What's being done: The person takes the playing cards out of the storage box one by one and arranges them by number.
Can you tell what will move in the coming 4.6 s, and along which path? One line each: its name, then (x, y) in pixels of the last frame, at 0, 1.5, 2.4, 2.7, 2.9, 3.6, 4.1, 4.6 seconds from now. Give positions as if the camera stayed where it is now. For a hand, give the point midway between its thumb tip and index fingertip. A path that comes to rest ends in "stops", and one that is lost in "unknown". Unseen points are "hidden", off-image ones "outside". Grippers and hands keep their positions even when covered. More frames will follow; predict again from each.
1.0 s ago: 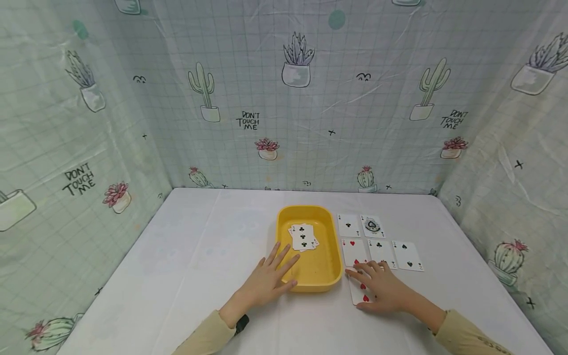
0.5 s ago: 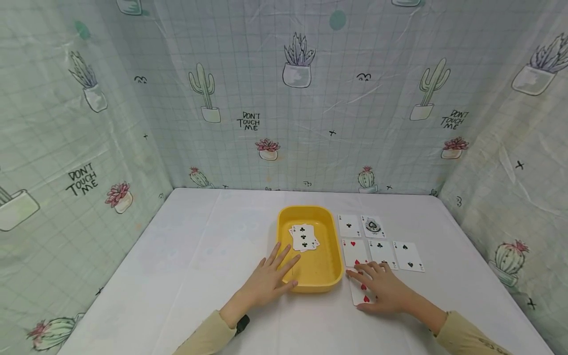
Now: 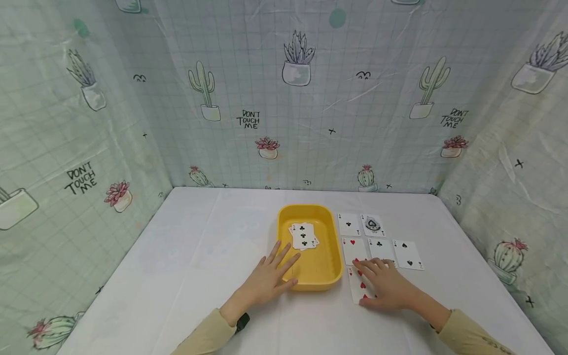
right hand: (353, 283) (324, 230) (303, 232) (299, 236) stops

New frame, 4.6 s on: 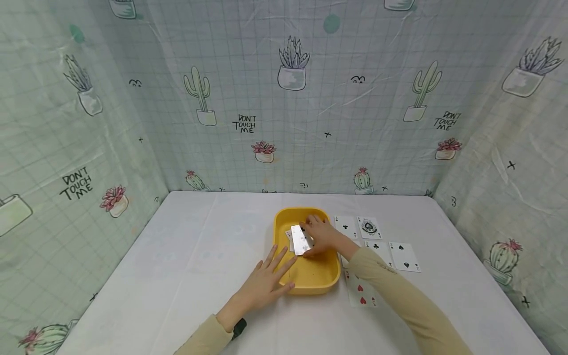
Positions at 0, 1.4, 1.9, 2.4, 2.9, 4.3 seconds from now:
three of clubs playing card: (303, 240) (336, 243) (358, 253) (373, 273) (383, 291) (386, 295)
right hand: (298, 240) (332, 243) (354, 254) (369, 274) (378, 292) (381, 294)

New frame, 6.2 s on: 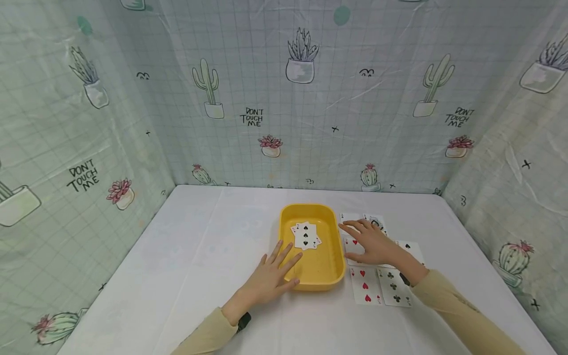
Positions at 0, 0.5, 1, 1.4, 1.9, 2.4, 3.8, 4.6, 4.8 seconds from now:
three of spades playing card: (305, 236) (305, 236) (305, 236) (305, 236) (305, 236) (306, 237) (312, 229) (343, 231) (354, 235)
right hand: (340, 241) (319, 236) (308, 234) (304, 236) (303, 236) (303, 237) (311, 228) (341, 230) (354, 237)

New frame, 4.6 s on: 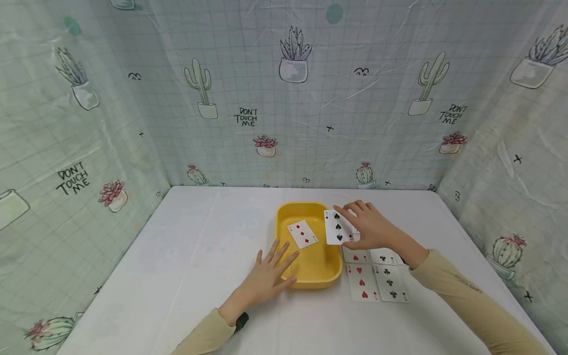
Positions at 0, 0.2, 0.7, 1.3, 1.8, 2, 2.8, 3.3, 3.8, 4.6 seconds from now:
three of spades playing card: (338, 227) (349, 231) (374, 252) (397, 267) (413, 281) (419, 283) (420, 285) (423, 282) stops
right hand: (337, 227) (349, 233) (375, 253) (399, 269) (415, 281) (421, 284) (421, 284) (420, 284) (415, 270) (367, 236)

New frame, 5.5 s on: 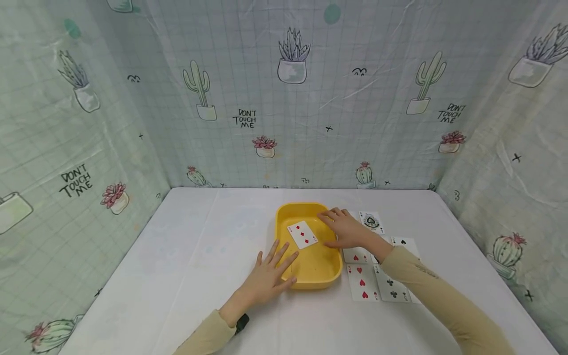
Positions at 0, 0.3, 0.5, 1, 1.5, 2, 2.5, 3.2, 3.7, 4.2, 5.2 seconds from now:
three of diamonds playing card: (303, 235) (303, 235) (303, 235) (302, 235) (302, 235) (304, 236) (306, 240) (307, 233) (324, 231) (342, 236) (402, 257)
right hand: (319, 230) (308, 231) (303, 233) (298, 235) (298, 236) (298, 238) (301, 241) (304, 233) (322, 232) (341, 237) (402, 259)

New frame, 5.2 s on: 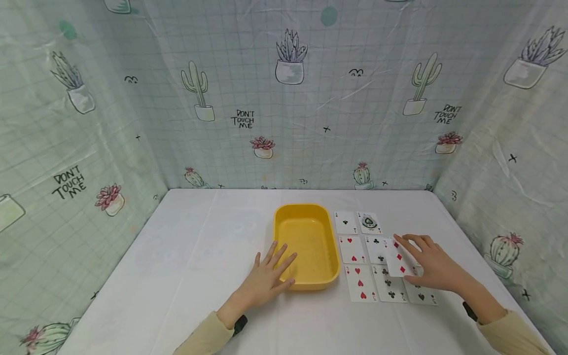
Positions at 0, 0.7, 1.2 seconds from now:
three of diamonds playing card: (399, 256) (436, 271) (449, 283)
right hand: (399, 258) (434, 270) (447, 281)

